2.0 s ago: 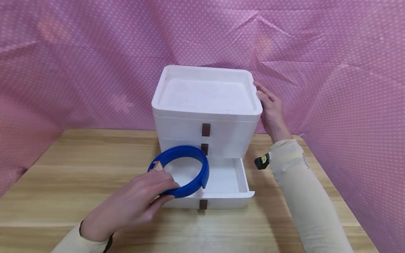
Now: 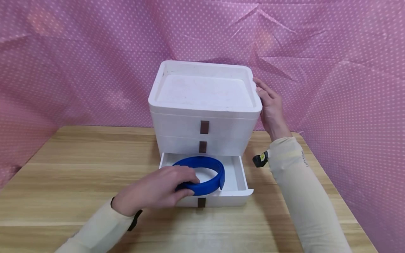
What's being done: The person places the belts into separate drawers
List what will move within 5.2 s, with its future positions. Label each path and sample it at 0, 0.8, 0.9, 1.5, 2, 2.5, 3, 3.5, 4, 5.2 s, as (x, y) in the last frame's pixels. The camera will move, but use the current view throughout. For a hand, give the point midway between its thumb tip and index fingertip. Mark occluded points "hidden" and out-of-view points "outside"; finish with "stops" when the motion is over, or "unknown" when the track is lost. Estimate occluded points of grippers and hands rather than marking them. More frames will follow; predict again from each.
coiled blue belt with gold buckle: (197, 176) (194, 166) (194, 167) (193, 170) stops
left hand: (193, 190) (192, 180) (193, 182) (191, 187) (194, 186) (185, 168) (187, 212) (192, 212) (197, 212) (201, 204)

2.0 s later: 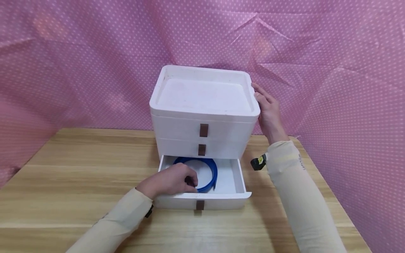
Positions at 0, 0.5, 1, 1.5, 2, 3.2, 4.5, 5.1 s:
left hand: (194, 189) (186, 172) (187, 216) (192, 216) (198, 216) (201, 207) (199, 199) (200, 197)

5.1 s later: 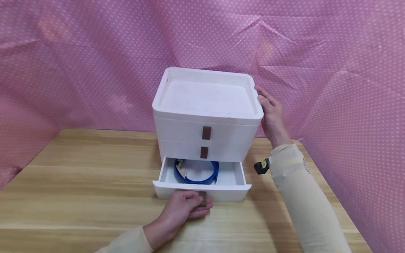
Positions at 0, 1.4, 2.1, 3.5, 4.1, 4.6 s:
left hand: (202, 200) (203, 196) (202, 195) (202, 189) (202, 187) (202, 185)

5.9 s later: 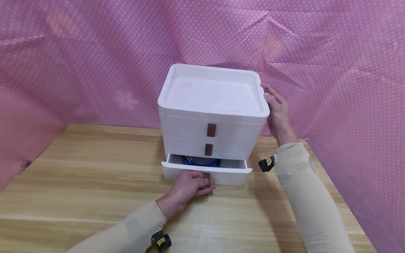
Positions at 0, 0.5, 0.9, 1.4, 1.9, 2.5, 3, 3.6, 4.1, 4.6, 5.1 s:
left hand: (206, 181) (207, 180) (207, 179) (206, 179) (207, 176) (206, 172) (206, 169) stops

